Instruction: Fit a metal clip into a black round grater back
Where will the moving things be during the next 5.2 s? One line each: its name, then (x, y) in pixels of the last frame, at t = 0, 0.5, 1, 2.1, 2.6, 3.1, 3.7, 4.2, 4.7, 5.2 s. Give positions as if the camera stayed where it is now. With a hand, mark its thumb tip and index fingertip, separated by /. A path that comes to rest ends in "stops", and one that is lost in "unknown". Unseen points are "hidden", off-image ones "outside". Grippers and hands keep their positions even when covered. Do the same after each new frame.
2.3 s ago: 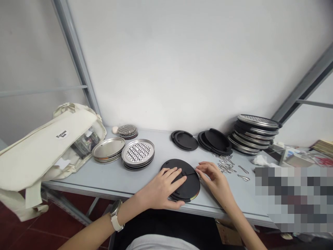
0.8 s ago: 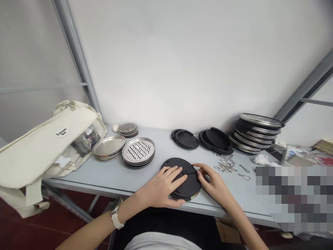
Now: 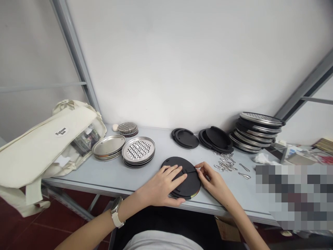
right hand: (197, 169)/(195, 168) (200, 168)/(197, 166) (201, 167)/(199, 165) (199, 168)/(196, 171) (198, 167)/(197, 171) (198, 169)/(193, 167) (201, 168)/(195, 162) (199, 171)/(190, 163) stops

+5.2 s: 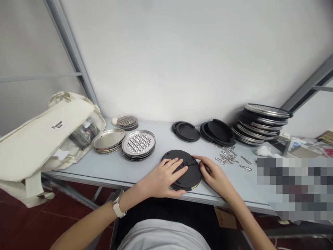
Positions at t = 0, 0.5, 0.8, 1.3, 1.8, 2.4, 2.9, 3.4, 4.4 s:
small metal clip: (200, 162) (208, 174) (208, 174) (207, 169) (205, 168) (208, 163) (209, 167) (203, 160) (199, 161)
right hand: (201, 164)/(193, 158) (208, 157)/(203, 158) (208, 173)/(211, 169) (207, 168)/(207, 169) (209, 171)/(205, 164) (211, 162)/(209, 162) (211, 161)/(210, 164) (203, 158)/(198, 156) (199, 160)/(197, 160)

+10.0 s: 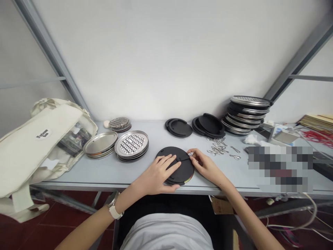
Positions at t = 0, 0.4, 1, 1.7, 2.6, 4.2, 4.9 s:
round grater with black back: (174, 165) (174, 166) (175, 166) (176, 164) (190, 145) hidden (252, 95)
left hand: (178, 187)/(181, 163) (178, 187)/(182, 164) (178, 187)/(182, 163) (177, 183)/(179, 162) (162, 162)/(168, 156) (169, 177)/(173, 178) (170, 178)/(170, 180)
right hand: (191, 157)/(187, 154) (190, 157)/(186, 156) (190, 157)/(186, 158) (187, 164)/(183, 152) (197, 151)/(198, 159) unknown

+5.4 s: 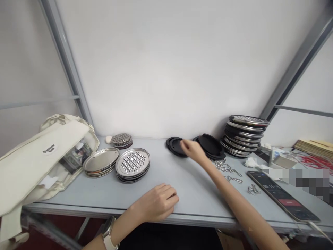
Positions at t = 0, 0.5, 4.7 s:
left hand: (173, 203)/(174, 205) (147, 167)/(149, 164) (123, 142)/(123, 139)
right hand: (181, 144)/(183, 148) (176, 153)/(179, 159) (185, 196)/(176, 190)

